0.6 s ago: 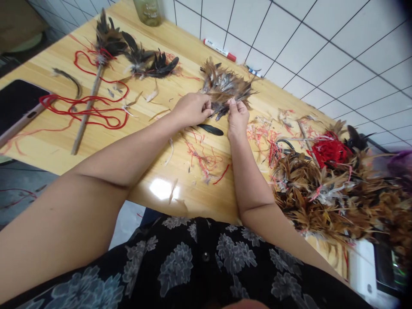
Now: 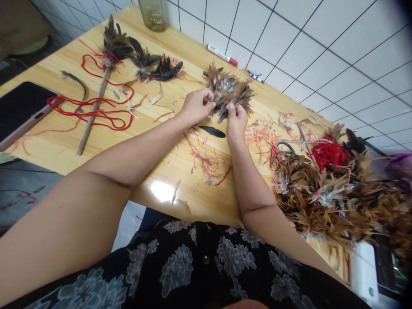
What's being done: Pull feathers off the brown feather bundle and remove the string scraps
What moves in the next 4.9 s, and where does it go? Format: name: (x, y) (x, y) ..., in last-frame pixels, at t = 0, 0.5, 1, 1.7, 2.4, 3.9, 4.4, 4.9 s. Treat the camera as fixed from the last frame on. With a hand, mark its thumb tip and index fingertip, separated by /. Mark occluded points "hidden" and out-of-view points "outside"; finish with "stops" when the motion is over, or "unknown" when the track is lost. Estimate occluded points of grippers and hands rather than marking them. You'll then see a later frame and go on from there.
black feather tuft with string scraps: (201, 121) (201, 121) (201, 121) (201, 121) (201, 121) (194, 102) (183, 102) (180, 124)
small brown feather tuft: hidden hidden hidden hidden hidden hidden (187, 113) (186, 122)
left hand: (212, 109)/(212, 105) (217, 108)/(213, 102) (219, 107)/(213, 95) (213, 109)/(214, 102) (213, 109)/(212, 110) (199, 96)/(196, 93) (189, 110)/(187, 102) (174, 91)/(171, 89)
right hand: (230, 95)/(225, 109) (219, 97)/(221, 113) (217, 99)/(223, 115) (214, 100)/(218, 113) (210, 107)/(216, 118) (228, 97)/(223, 108) unknown

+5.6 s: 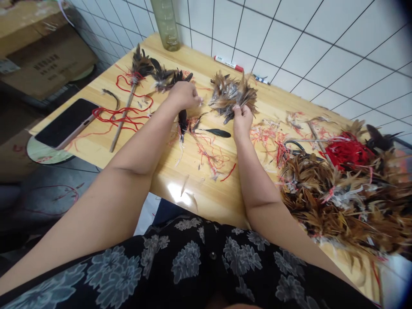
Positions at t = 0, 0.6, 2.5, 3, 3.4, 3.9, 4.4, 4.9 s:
left hand: (204, 103)/(196, 102) (218, 97)/(214, 94) (211, 113)/(212, 105) (212, 100)/(208, 97) unknown
right hand: (237, 98)/(232, 110) (224, 102)/(224, 113) (230, 99)/(229, 112) (230, 99)/(230, 111) (227, 104)/(230, 114) (223, 108)/(228, 118) (222, 112)/(227, 119) (223, 116)/(225, 120)

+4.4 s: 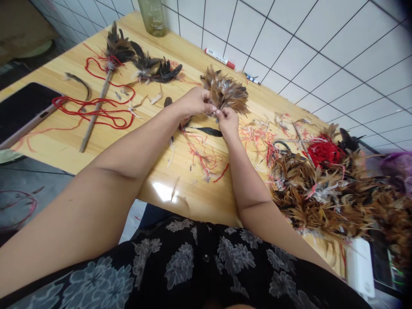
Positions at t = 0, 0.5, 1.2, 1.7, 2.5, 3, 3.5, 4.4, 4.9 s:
small brown feather tuft: (184, 124) (184, 124) (184, 124) (184, 124) (184, 124) (184, 124) (184, 124) (186, 123) (180, 114)
right hand: (213, 109)/(218, 117) (214, 113)/(217, 118) (211, 106)/(213, 107) (212, 107)/(213, 117) (213, 104)/(212, 109) (209, 104)/(211, 110) (209, 106)/(210, 112) (215, 96)/(217, 108) (209, 98)/(214, 109)

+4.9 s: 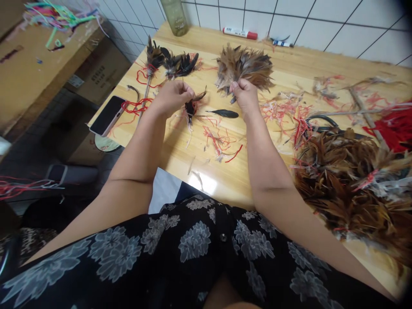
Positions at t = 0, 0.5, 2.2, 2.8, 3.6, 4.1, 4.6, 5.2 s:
small brown feather tuft: (195, 100) (193, 103) (230, 77) hidden hidden hidden hidden hidden
left hand: (195, 98)/(190, 97) (194, 95)/(186, 100) (229, 86)/(222, 81) (228, 92)/(222, 86) (221, 93)/(221, 90) (222, 84)/(218, 83) (230, 89)/(228, 91) (228, 91)/(227, 91)
right hand: (226, 79)/(231, 91) (220, 87)/(223, 98) (231, 75)/(233, 91) unknown

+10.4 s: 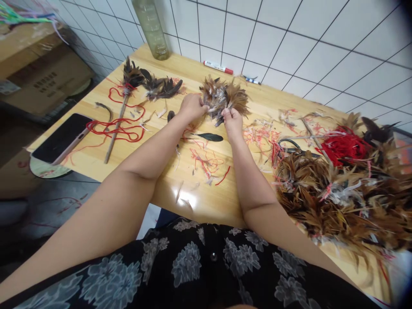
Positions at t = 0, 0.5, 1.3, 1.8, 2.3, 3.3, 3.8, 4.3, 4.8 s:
left hand: (205, 112)/(202, 108) (213, 98)/(202, 99) (218, 115)/(219, 115) (221, 117)/(220, 119) (218, 115)/(219, 114) (220, 113)/(218, 110) (219, 114)/(218, 112) (220, 114)/(220, 114) (220, 114)/(219, 109)
right hand: (220, 101)/(222, 114) (222, 102)/(223, 115) (227, 113)/(224, 120) (229, 115)/(223, 118) (224, 113)/(221, 119) unknown

